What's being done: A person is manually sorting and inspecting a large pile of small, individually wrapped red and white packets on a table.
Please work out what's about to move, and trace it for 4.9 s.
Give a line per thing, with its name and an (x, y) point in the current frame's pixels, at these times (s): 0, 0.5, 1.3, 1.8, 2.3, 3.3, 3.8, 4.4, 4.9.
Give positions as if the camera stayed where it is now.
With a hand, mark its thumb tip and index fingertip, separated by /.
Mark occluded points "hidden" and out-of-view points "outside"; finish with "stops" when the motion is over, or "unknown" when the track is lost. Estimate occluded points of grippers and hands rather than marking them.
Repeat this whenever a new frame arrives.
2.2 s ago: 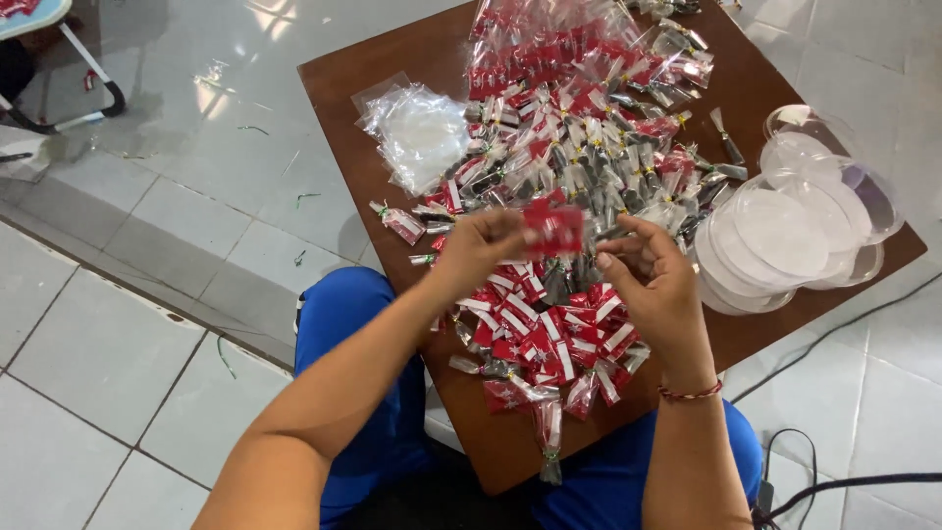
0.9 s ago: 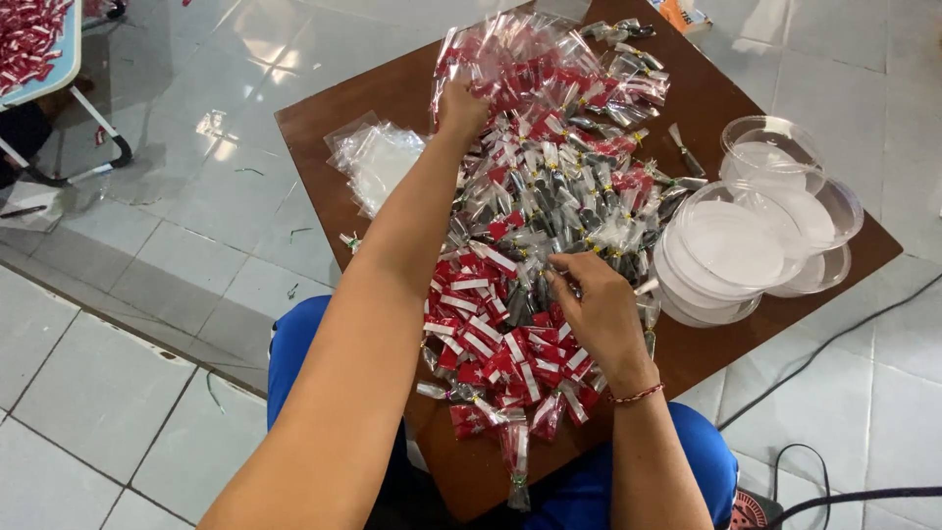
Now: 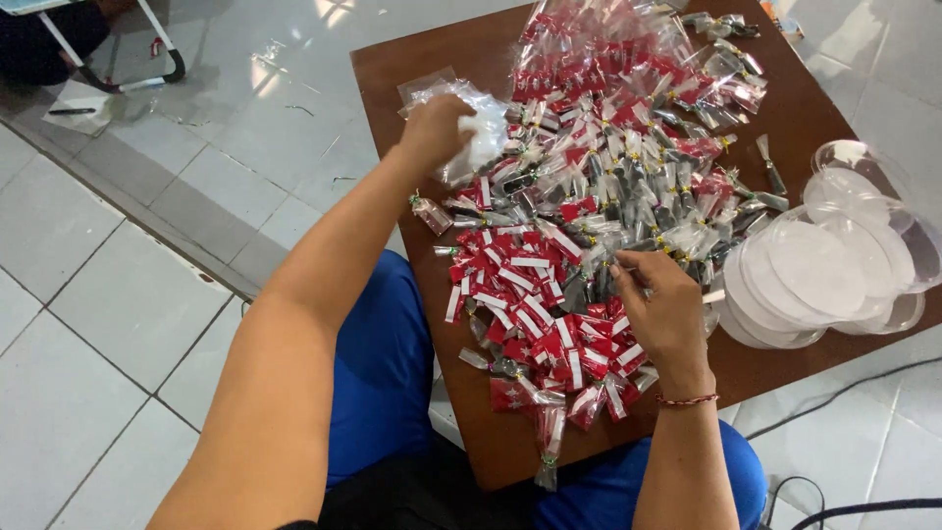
small clear plastic bag: hidden hidden (464, 130) (464, 134) (537, 183) (590, 239) (592, 241) (595, 236) (593, 232)
left hand: (475, 134)/(475, 118) (465, 151)/(466, 141) (461, 146)/(462, 138) (475, 137)/(455, 134) (549, 175)/(558, 172) (576, 254)/(580, 244) (580, 255)/(583, 244) (571, 224)/(581, 212) (577, 225)/(590, 192)
right hand: (616, 272)/(616, 255) (615, 266)/(616, 257) (611, 267)/(611, 255) (610, 267)/(611, 256) (614, 262)/(624, 245) (600, 258)/(615, 253) (582, 259)/(595, 254) (642, 252)/(629, 248) (606, 277)/(611, 227)

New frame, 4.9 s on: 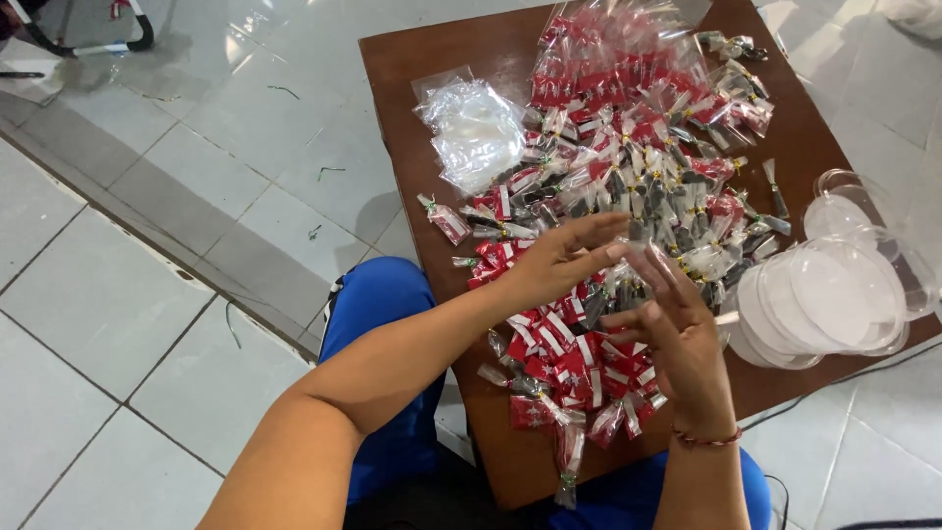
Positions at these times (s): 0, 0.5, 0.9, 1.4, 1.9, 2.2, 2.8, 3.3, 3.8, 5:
small clear plastic bag: (636, 256) (615, 255) (613, 254) (609, 246) (568, 202) (571, 207) (563, 205) (554, 210) (557, 210) (575, 230)
red and white packet: hidden hidden hidden hidden hidden hidden hidden (579, 302) (602, 299) (624, 274)
left hand: (623, 250)/(632, 214) (618, 239)/(623, 211) (617, 249)/(619, 221) (617, 232)/(614, 206) (559, 171)/(563, 163) (562, 177)/(568, 167) (555, 173)/(558, 165) (530, 177)/(535, 177) (543, 184)/(546, 181) (551, 194)/(557, 197)
right hand: (649, 304)/(652, 251) (573, 327)/(617, 246) (567, 331)/(610, 250) (570, 328)/(608, 247) (593, 313)/(601, 289) (570, 321)/(571, 295) (554, 320)/(558, 296) (564, 318)/(570, 288) (596, 306)/(599, 293) (636, 288)/(643, 277)

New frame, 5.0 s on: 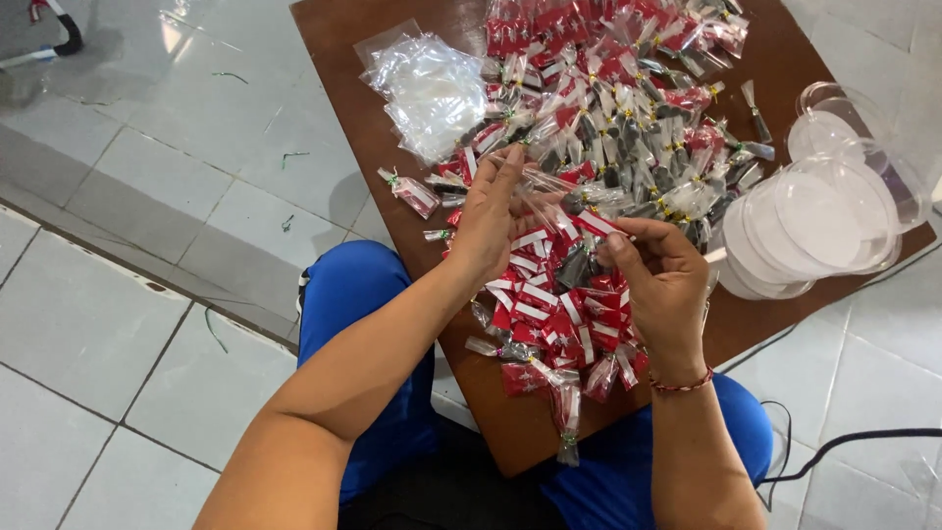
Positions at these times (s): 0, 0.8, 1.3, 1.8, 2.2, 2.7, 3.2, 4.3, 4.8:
small clear plastic bag: (545, 185) (556, 203) (564, 213) (580, 217) (603, 220) (607, 236) (600, 242) (603, 228) (604, 235)
red and white packet: (601, 225) (594, 224) (581, 225) (580, 220) (603, 227) (606, 245) (598, 248) (600, 235) (603, 241)
left hand: (513, 150)/(522, 152) (529, 162)/(532, 154) (536, 169)/(538, 155) (557, 183)/(566, 169) (590, 249)/(598, 198) (582, 247)/(590, 231) (587, 232)/(598, 232) (587, 232)/(599, 213) (589, 239)/(600, 217)
right hand: (614, 238)/(621, 226) (607, 240)/(616, 220) (595, 237)/(605, 234) (590, 239)/(596, 232) (625, 247)/(631, 240) (626, 246)/(626, 232) (611, 255)/(609, 234) (614, 244)/(614, 226) (596, 253)/(608, 244)

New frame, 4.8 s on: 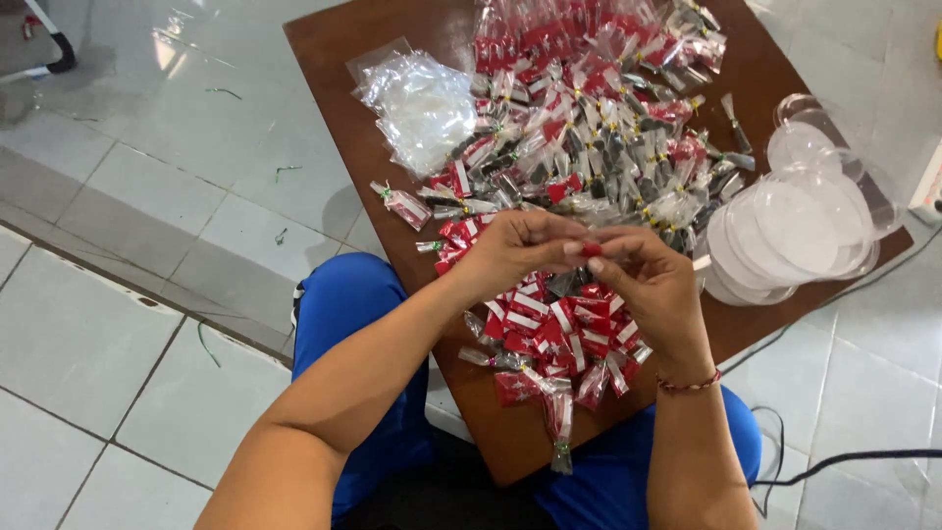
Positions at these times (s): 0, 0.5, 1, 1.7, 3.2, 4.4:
small clear plastic bag: (592, 244) (589, 248) (591, 243) (590, 242) (585, 206) (586, 216)
red and white packet: (590, 250) (587, 254) (589, 249) (589, 249) (572, 203) (567, 215)
red and white packet: hidden hidden hidden hidden (549, 294) (654, 213)
left hand: (577, 248)/(588, 227) (578, 262)/(589, 240) (578, 258)/(586, 235) (581, 253)/(590, 233) (565, 205)/(569, 188) (556, 214)/(561, 199)
right hand: (585, 262)/(595, 253) (590, 262)/(603, 255) (586, 257)/(593, 250) (591, 258)/(597, 250) (543, 309)/(541, 287) (675, 227)/(675, 213)

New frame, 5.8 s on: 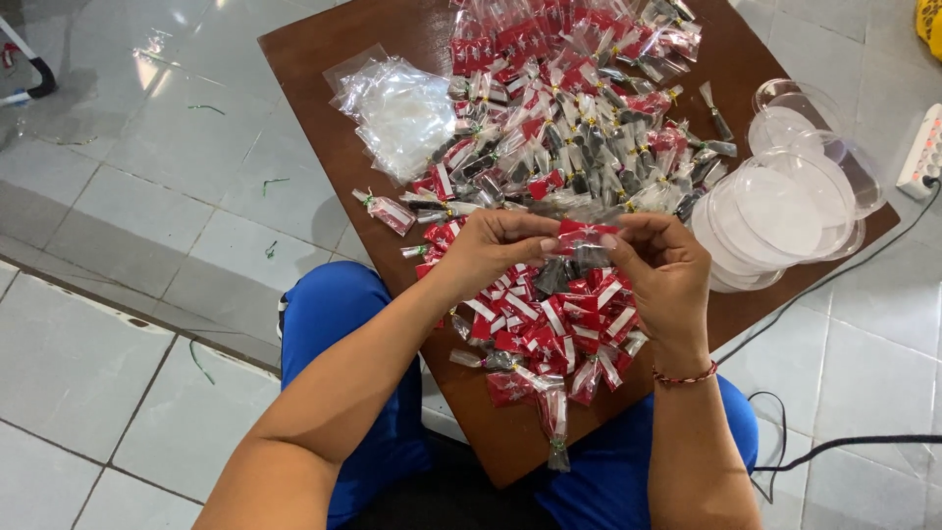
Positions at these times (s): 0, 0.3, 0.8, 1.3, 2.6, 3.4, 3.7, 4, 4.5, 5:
small clear plastic bag: (586, 240) (582, 242) (579, 254) (578, 255) (566, 263) (566, 261) (546, 222) (550, 211) (550, 216) (554, 222)
red and white packet: (601, 234) (587, 239) (567, 254) (566, 254) (557, 258) (558, 259) (536, 227) (539, 222) (541, 227) (543, 230)
red and white packet: hidden hidden hidden hidden hidden hidden hidden (578, 305) (577, 300) (627, 219)
left hand: (553, 242)/(561, 223) (553, 247)/(558, 229) (555, 256)/(563, 241) (559, 266)/(566, 247) (559, 275)/(569, 257) (562, 266)/(572, 250) (534, 218)/(542, 202) (526, 209)/(533, 195) (533, 214)/(538, 199) (538, 217)/(543, 200)
right hand: (600, 236)/(621, 218) (592, 246)/(615, 224) (588, 261)/(586, 234) (580, 264)/(582, 244) (570, 269)/(573, 260) (578, 259)/(577, 258) (633, 239)/(632, 223) (572, 306)/(590, 292) (578, 308)/(584, 291) (643, 232)/(641, 224)

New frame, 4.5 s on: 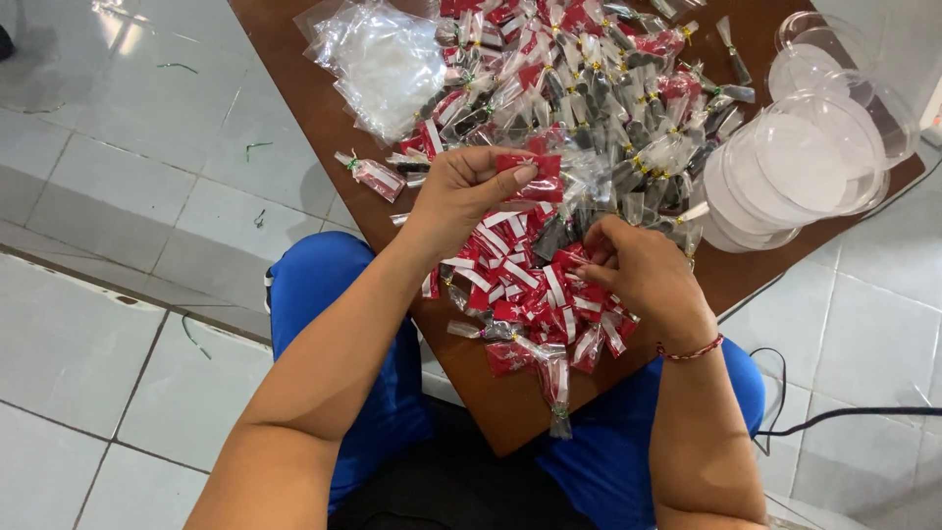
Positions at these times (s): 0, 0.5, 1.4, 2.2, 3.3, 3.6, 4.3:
small clear plastic bag: (551, 177) (555, 183) (563, 197) (573, 210) (576, 214) (576, 214) (570, 226)
red and white packet: (580, 265) (635, 177) (605, 186) (596, 189) (588, 196) (584, 196) (573, 209)
left hand: (531, 175)/(537, 157) (538, 178)/(542, 159) (540, 188)/(544, 169) (549, 202)/(560, 175) (553, 216)/(561, 201) (554, 213)/(563, 202) (560, 229)/(570, 217)
right hand: (581, 274)/(587, 255) (652, 191)/(650, 182) (618, 200)/(623, 178) (610, 205)/(627, 192) (598, 212)/(618, 209) (605, 208)/(633, 197) (592, 219)/(605, 203)

